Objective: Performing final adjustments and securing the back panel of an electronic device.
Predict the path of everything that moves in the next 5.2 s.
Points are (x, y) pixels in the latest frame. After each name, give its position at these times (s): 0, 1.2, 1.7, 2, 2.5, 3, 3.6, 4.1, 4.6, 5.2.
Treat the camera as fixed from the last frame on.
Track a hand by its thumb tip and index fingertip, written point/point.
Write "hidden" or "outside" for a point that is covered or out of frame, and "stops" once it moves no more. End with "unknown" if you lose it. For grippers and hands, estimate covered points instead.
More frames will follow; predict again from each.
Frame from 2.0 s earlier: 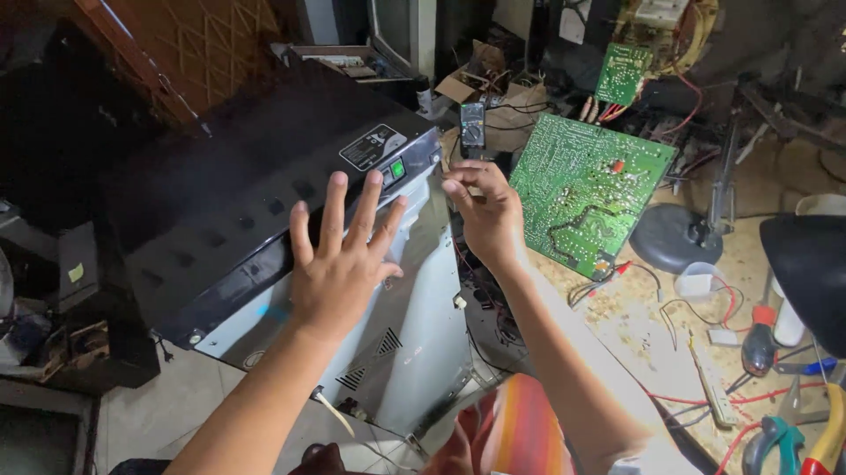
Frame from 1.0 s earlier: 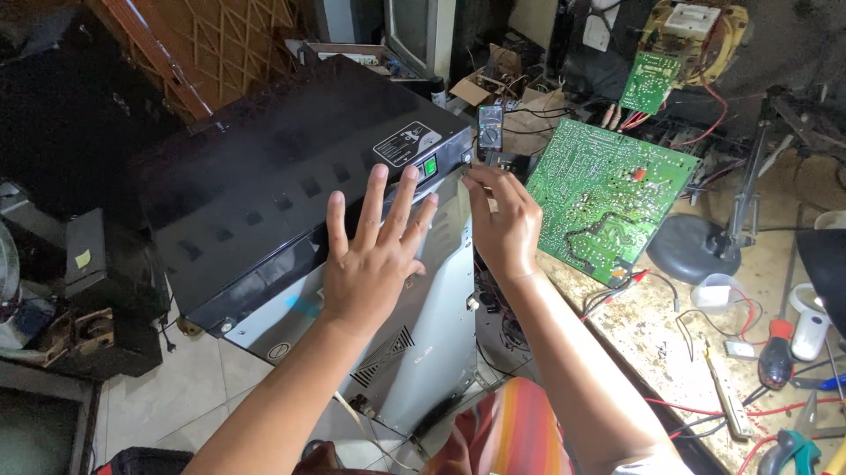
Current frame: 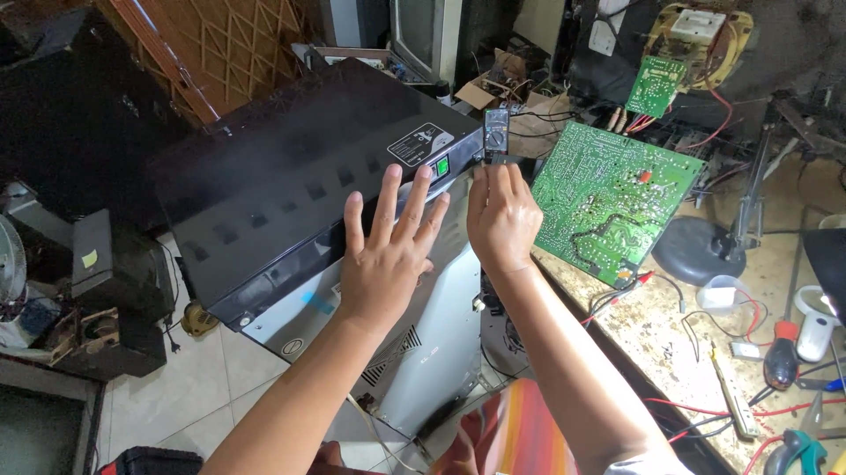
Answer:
black water dispenser with gray back panel: (349, 241) (372, 230) (348, 240) (349, 241) (345, 245) (347, 246) (346, 245) (343, 250) (343, 250) (347, 261)
beige screwdriver with yellow tip: (731, 392) (724, 373) (728, 346) (552, 227) (512, 210) (504, 209) (499, 206) (495, 214) (494, 213) (483, 215)
left hand: (427, 263)/(448, 196) (429, 241)/(466, 221) (454, 251)/(471, 223) (476, 214)/(475, 195) (478, 180)/(458, 173) (468, 177)/(458, 172) (471, 227)/(473, 223) (377, 320)/(385, 322) (308, 347)/(223, 361) (315, 373)/(231, 370)
right hand: (482, 172)/(484, 175) (684, 371)/(697, 360) (720, 364)/(733, 366) (556, 239)/(559, 214) (516, 224)/(516, 200) (511, 220)/(512, 200) (501, 212)/(509, 197) (497, 232)/(509, 196) (495, 223)/(513, 204) (509, 202)/(510, 202)

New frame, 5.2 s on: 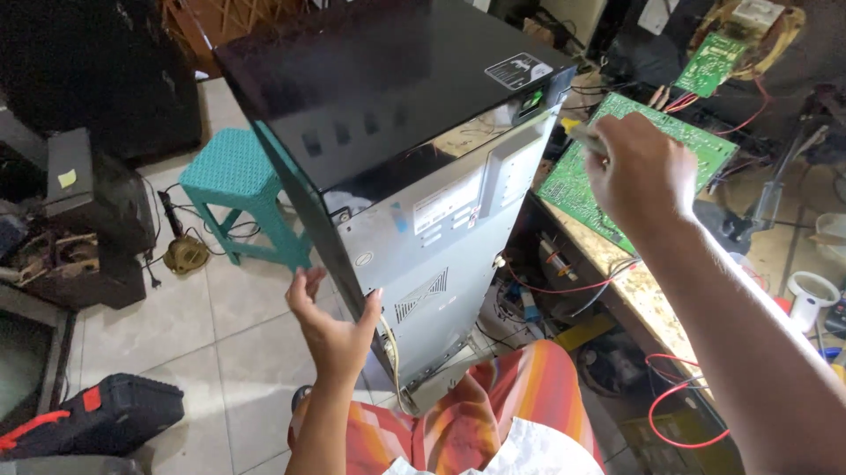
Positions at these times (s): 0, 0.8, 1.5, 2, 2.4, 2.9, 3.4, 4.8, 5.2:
black water dispenser with gray back panel: (416, 185) (408, 179) (406, 175) (405, 177) (401, 174) (420, 162) (411, 170) stops
beige screwdriver with yellow tip: (590, 141) (590, 149) (583, 141) (584, 142) (594, 149) (698, 346) (685, 320) (411, 303) (400, 295)
left hand: (374, 290)/(303, 272) (375, 294)/(317, 269) (373, 295)/(316, 267) (374, 295)/(316, 264) (375, 299)/(313, 264) (377, 291)/(328, 266) (375, 310)/(329, 295) (362, 278)/(318, 255) (360, 278)/(320, 256)
right hand: (591, 143)/(594, 142) (587, 135)/(575, 141) (570, 154)/(589, 138) (583, 138)/(570, 156) (593, 141)/(581, 164) (692, 355)/(691, 353) (678, 325)/(688, 332) (386, 305)/(382, 304) (377, 291)/(375, 291)

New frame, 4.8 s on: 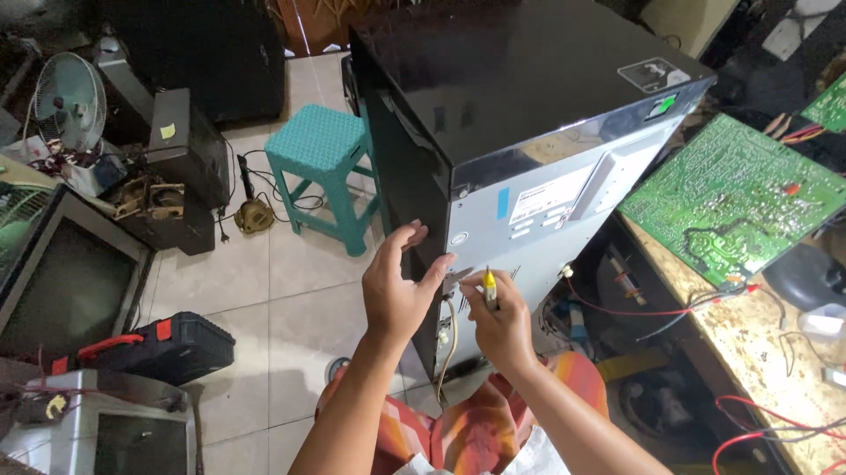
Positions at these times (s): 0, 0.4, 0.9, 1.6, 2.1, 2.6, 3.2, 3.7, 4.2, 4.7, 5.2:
beige screwdriver with yellow tip: (490, 292) (480, 282) (487, 271) (475, 315) (471, 310) (469, 318) (468, 314) (474, 326) (469, 317) (471, 316) (479, 325)
left hand: (452, 257)/(418, 228) (450, 257)/(419, 229) (443, 285)/(445, 281) (442, 280)/(432, 274) (440, 281)/(432, 275) (444, 281)/(427, 276) (463, 302)/(478, 297) (460, 304)/(478, 289) (454, 295)/(474, 282) (466, 291)/(468, 285) (454, 289)/(461, 293)
right hand: (465, 289)/(462, 287) (458, 274)/(456, 274) (457, 275)/(458, 281) (472, 330)/(476, 299) (470, 328)/(476, 296) (458, 329)/(467, 311) (457, 321)/(480, 320) (481, 319)/(467, 335) (475, 320)/(455, 345) (471, 332)/(476, 311) (487, 314)/(480, 321)

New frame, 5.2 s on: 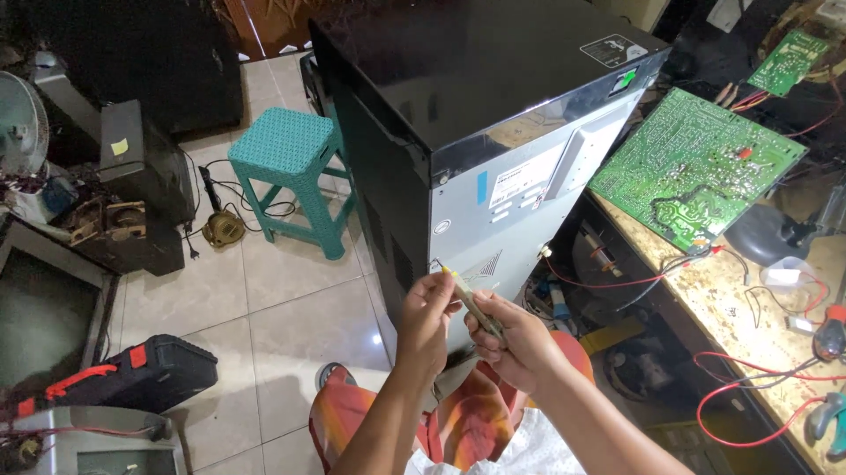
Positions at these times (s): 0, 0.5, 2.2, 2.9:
black water dispenser with gray back panel: (468, 153) (480, 161) (448, 158) (448, 158)
beige screwdriver with yellow tip: (473, 307) (550, 361) (735, 308) (760, 307)
left hand: (445, 275)/(452, 278) (437, 257)/(417, 259) (490, 295)/(467, 283) (583, 342)/(576, 314)
right hand: (479, 296)/(474, 304) (556, 354)/(549, 361) (726, 312)/(734, 317) (754, 321)/(749, 323)

